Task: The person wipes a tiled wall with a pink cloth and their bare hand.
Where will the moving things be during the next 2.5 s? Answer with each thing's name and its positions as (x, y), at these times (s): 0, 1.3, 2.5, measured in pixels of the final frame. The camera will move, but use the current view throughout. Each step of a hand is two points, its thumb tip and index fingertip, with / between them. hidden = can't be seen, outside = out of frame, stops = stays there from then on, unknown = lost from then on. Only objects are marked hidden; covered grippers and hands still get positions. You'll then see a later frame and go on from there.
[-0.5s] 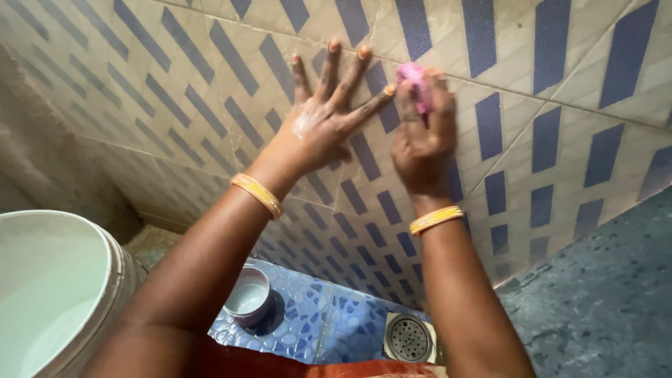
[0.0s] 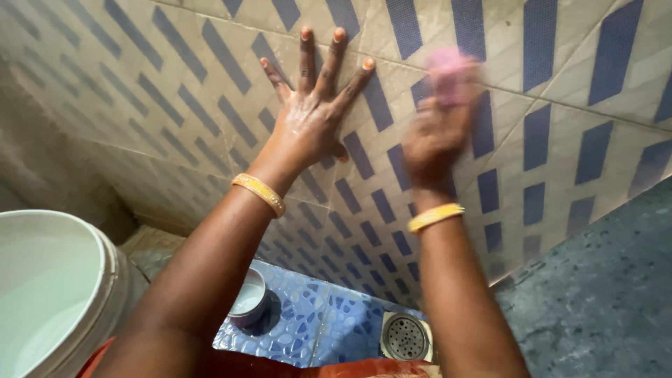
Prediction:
pink cloth: (449, 76) (499, 82) (605, 94)
left hand: (346, 162)/(374, 62) (349, 172)/(361, 77) (285, 76)/(217, 27)
right hand: (439, 114)/(439, 73) (484, 114)/(488, 71) (563, 111)/(593, 74)

